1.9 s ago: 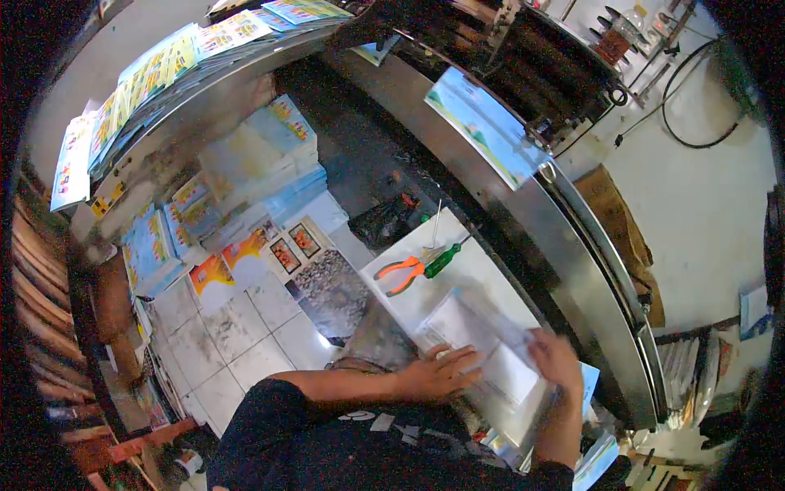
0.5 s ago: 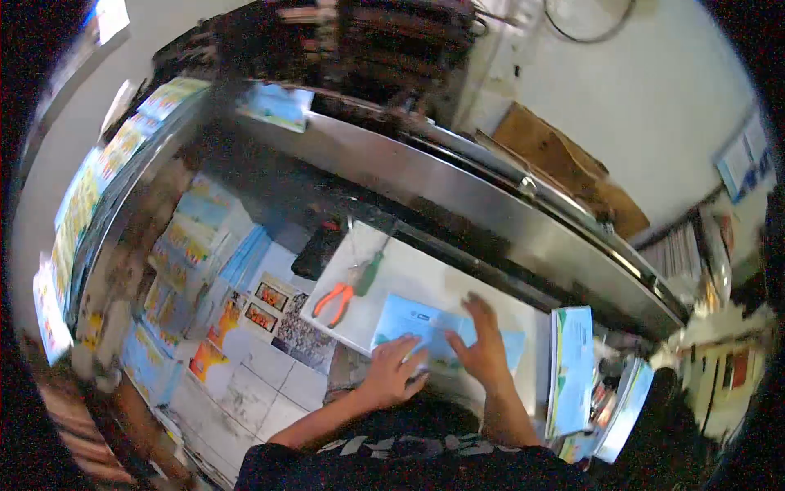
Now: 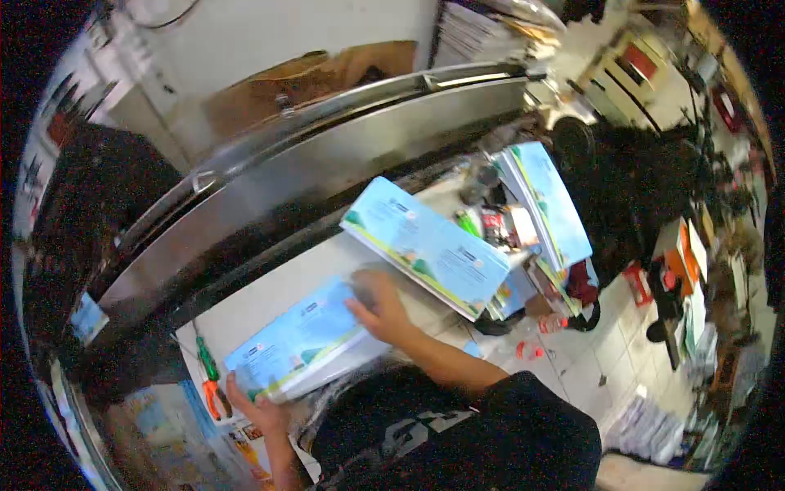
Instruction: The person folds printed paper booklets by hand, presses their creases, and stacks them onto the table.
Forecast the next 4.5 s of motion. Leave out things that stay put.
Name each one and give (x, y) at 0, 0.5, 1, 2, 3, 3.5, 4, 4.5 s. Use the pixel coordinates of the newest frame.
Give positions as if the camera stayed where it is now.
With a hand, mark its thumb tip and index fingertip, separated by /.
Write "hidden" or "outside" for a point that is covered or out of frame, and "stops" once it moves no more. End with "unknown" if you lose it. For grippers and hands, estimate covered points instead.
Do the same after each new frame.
stack of light blue booklets: (307, 350) (306, 340) (294, 343) (228, 396) stops
left hand: (260, 393)/(232, 377) (266, 372)/(230, 369) (275, 388)/(235, 375) (318, 485)/(324, 485) (317, 451)/(316, 451) (315, 465)/(313, 462) (320, 472)/(315, 467) (321, 460)/(321, 460)
right hand: (348, 304)/(358, 276) (352, 298)/(356, 272) (327, 302)/(341, 267) (315, 442)/(315, 427) (318, 381)/(312, 377) (279, 329)/(272, 327) (294, 370)/(287, 370) (325, 370)/(320, 365)

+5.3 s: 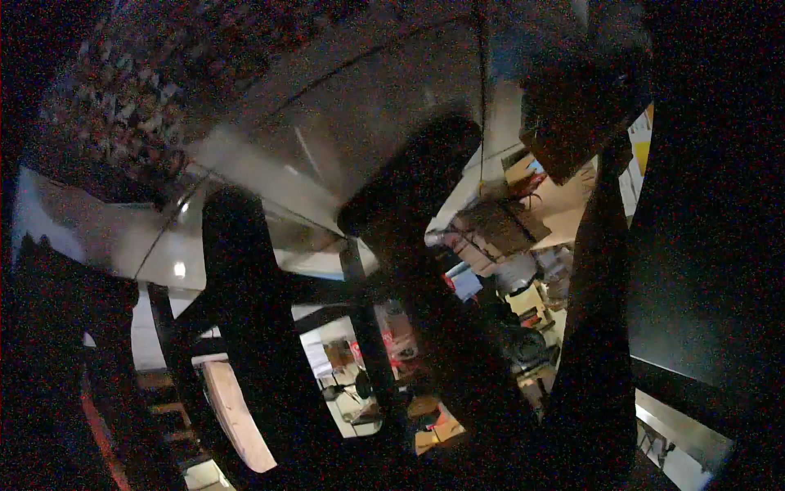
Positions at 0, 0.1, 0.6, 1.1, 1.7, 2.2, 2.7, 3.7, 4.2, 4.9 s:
light blue printed booklet: hidden hidden hidden (387, 409) outside (608, 452) (581, 421) (566, 435) (562, 433) (558, 431)
light blue printed booklet: hidden hidden hidden (527, 373) outside (584, 452) (576, 409) (571, 450) (568, 438) (573, 423)
left hand: (221, 229)/(189, 198) (215, 251)/(184, 220) (169, 391)/(163, 342) (285, 465)/(295, 399) outside (594, 482)/(604, 476) (555, 436)/(567, 427) (582, 452)/(597, 447) (576, 450)/(607, 445) (571, 452)/(576, 467)
right hand: (611, 132)/(623, 129) (604, 159)/(616, 155) (526, 235)/(536, 226) (498, 342)/(502, 318) outside/(588, 481) (536, 426)/(549, 412) (553, 429)/(565, 417) (543, 422)/(560, 416) (540, 420)/(553, 409) (534, 413)/(538, 415)

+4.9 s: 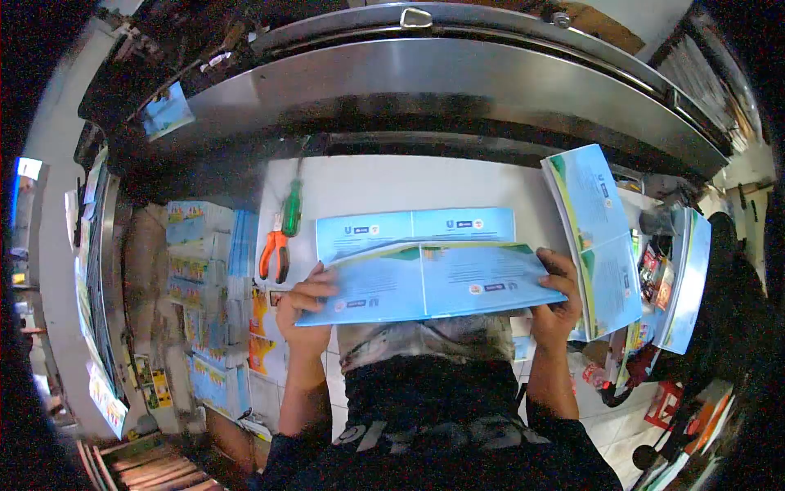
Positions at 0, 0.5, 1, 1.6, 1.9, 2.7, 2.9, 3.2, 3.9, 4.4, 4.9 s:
light blue printed booklet: (426, 285) (421, 311) (267, 228) (294, 269) (328, 300) (363, 323) (405, 335) (418, 270) (396, 254) (316, 10) (282, 57)
light blue printed booklet: (426, 249) (421, 299) (450, 274) (440, 266) (334, 242) stops
left hand: (343, 298)/(315, 306) (292, 313)/(314, 300) (172, 331)/(188, 308) (180, 390)/(183, 363) (187, 400)/(197, 373) (417, 368)/(384, 351) (328, 307)/(312, 281) (319, 271)/(313, 258) (422, 315)/(406, 275) (412, 319)/(407, 284) (400, 322)/(392, 295)
right hand: (529, 287)/(538, 279) (551, 292)/(564, 267) (583, 264)/(582, 251) (524, 246)/(557, 216) (518, 272)/(553, 231) (464, 349)/(462, 317) (463, 337)/(450, 317) (434, 321)/(424, 267) (414, 212)/(410, 195) (374, 18)/(349, 0) (282, 41)/(311, 16)

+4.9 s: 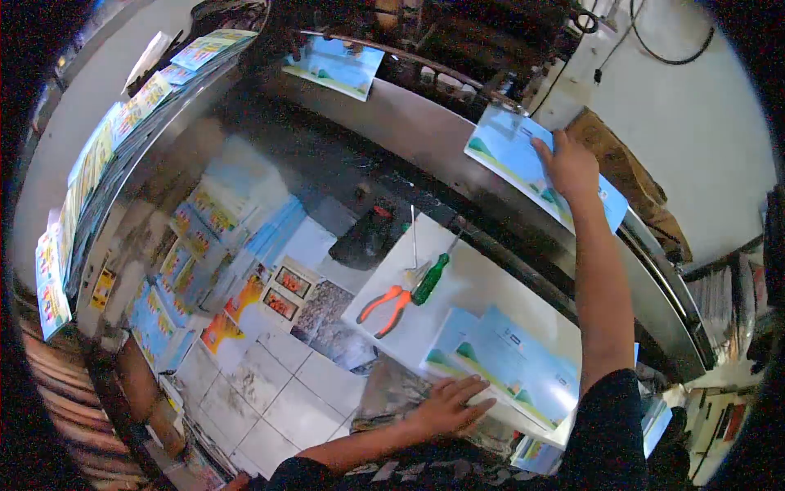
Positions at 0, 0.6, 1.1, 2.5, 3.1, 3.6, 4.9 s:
light blue printed booklet: (540, 166) (521, 162) (517, 153) (517, 153) (517, 153) hidden hidden
light blue printed booklet: (521, 366) (521, 366) (521, 390) (422, 104) (422, 104) (422, 104) hidden
light blue printed booklet: hidden hidden hidden (499, 359) (509, 353) (668, 156) (397, 120)
light blue printed booklet: hidden hidden hidden hidden hidden (499, 363) (644, 149)
right hand: (535, 142)/(559, 139) (579, 189)/(605, 159) (514, 418)/(519, 392) (561, 332)/(572, 303) (573, 340)/(572, 331) (675, 232)/(681, 201) (662, 207)/(668, 182)

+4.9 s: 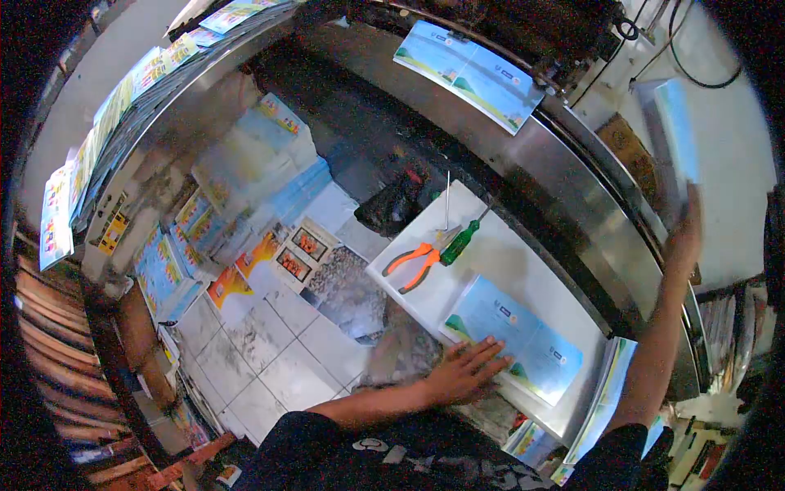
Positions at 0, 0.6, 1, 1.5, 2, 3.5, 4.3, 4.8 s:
light blue printed booklet: (672, 147) (469, 74) (469, 74) (469, 74) (469, 74) hidden hidden hidden
light blue printed booklet: (515, 338) (509, 343) (529, 326) (695, 166) (617, 204) (617, 204) (617, 204) hidden
light blue printed booklet: hidden hidden hidden (513, 341) (511, 337) (466, 73) stops
light blue printed booklet: hidden hidden hidden hidden hidden (506, 345) (657, 230) (617, 206)
left hand: (492, 383)/(508, 359) (495, 405)/(502, 386) (488, 398)/(512, 374) (488, 398)/(513, 374) (496, 403)/(510, 388) (495, 409)/(509, 395) (489, 395)/(508, 375) (484, 403)/(508, 387)
right hand: (683, 209)/(691, 186) (511, 406)/(523, 366) (576, 329)/(584, 313) (706, 256)/(714, 232) (516, 385)/(525, 350) (512, 396)/(521, 359) (700, 286)/(705, 263) (562, 324)/(578, 293)

